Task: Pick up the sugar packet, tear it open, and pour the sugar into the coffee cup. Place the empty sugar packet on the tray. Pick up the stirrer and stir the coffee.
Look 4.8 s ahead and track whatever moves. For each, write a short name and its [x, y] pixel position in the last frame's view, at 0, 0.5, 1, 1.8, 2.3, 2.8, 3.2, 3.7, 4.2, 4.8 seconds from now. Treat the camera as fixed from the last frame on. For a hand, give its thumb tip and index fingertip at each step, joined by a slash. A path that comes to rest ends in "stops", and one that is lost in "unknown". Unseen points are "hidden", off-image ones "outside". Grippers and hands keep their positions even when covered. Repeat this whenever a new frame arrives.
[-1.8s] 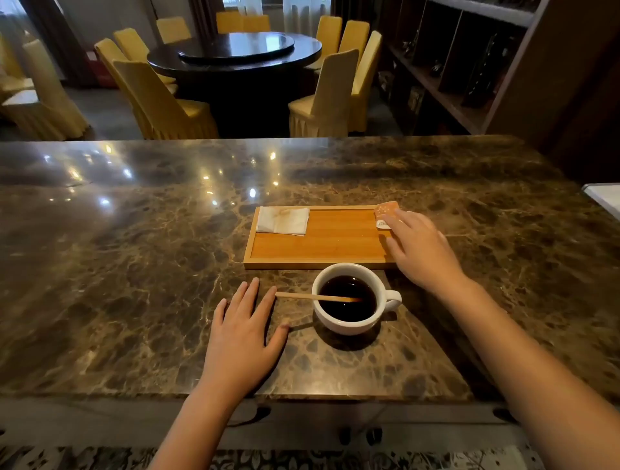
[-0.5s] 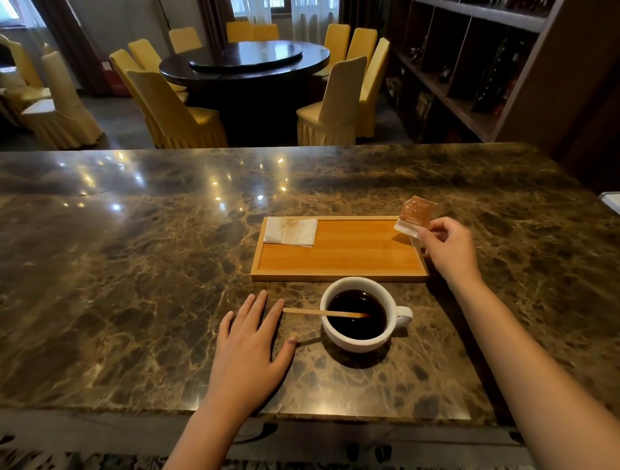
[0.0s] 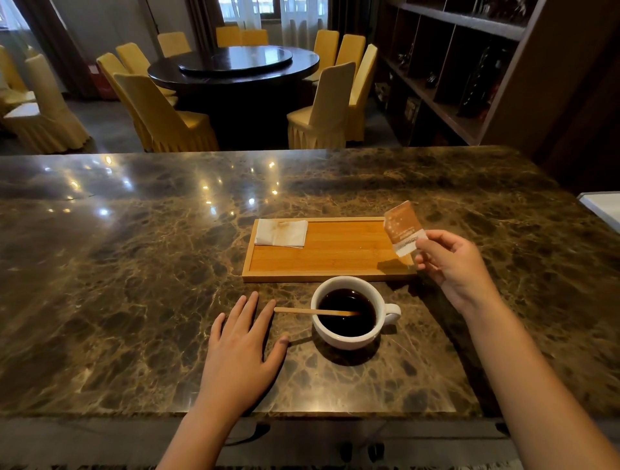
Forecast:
orange and white sugar packet: [404, 229] [393, 251] [354, 273] [395, 230] [389, 229] [386, 229] stops
wooden stirrer: [316, 312] [316, 312] [316, 312] [316, 312] [316, 312] [316, 312] [316, 312] [347, 299] [382, 286] [375, 298]
right hand: [415, 239]/[414, 233] [410, 245]/[407, 240] [373, 258]/[366, 253] [408, 242]/[407, 238] [402, 234]/[400, 240] [398, 232]/[402, 237] [347, 263]/[346, 248] [295, 319]/[291, 315] [389, 274]/[387, 272] [383, 294]/[375, 296]

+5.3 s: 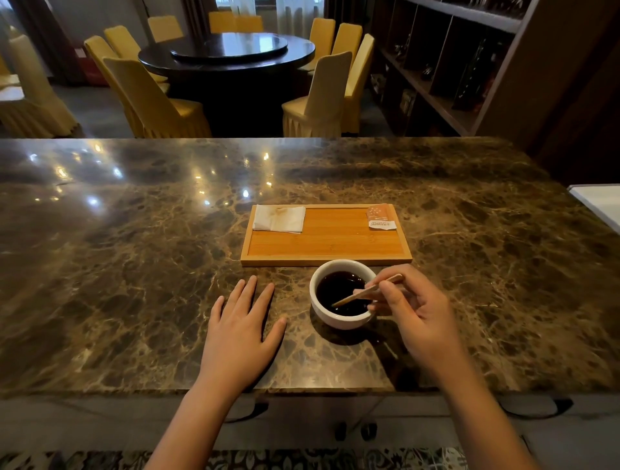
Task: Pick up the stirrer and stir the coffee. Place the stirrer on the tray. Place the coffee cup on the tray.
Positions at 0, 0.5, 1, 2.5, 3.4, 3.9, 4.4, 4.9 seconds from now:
wooden stirrer: [367, 292] [380, 292] [388, 287] [421, 245] [315, 242] [272, 241] stops
right hand: [380, 281]/[366, 284] [390, 276]/[379, 286] [409, 276]/[388, 282] [467, 218]/[439, 223] [279, 236]/[270, 228] [279, 249]/[266, 233] [378, 273]/[367, 261] [387, 292]/[377, 302]

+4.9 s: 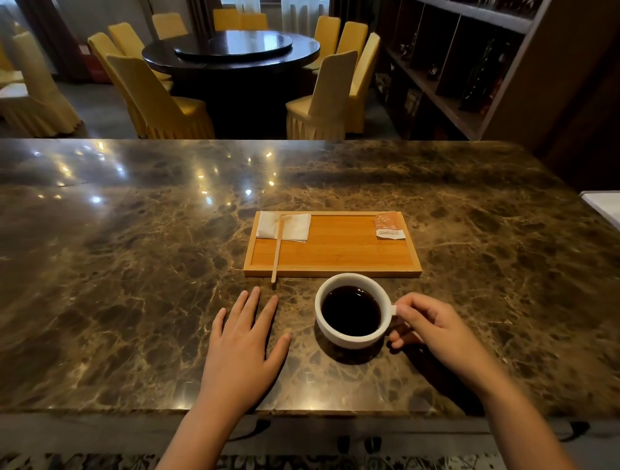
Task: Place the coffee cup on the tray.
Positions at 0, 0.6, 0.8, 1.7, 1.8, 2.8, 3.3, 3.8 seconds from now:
white coffee cup: [353, 310] [356, 310] [362, 292] [351, 235] [351, 234] [344, 222] stops
left hand: [287, 329]/[274, 287] [287, 328]/[274, 286] [287, 327]/[273, 286] [287, 328]/[272, 284] [286, 329]/[272, 285] [287, 328]/[273, 286] [288, 327]/[274, 286] [288, 344]/[275, 300]
right hand: [397, 309]/[387, 319] [398, 313]/[392, 329] [402, 292]/[395, 309] [385, 230]/[375, 244] [386, 230]/[376, 244] [375, 210]/[369, 216] [384, 268]/[389, 262] [377, 363]/[382, 336]

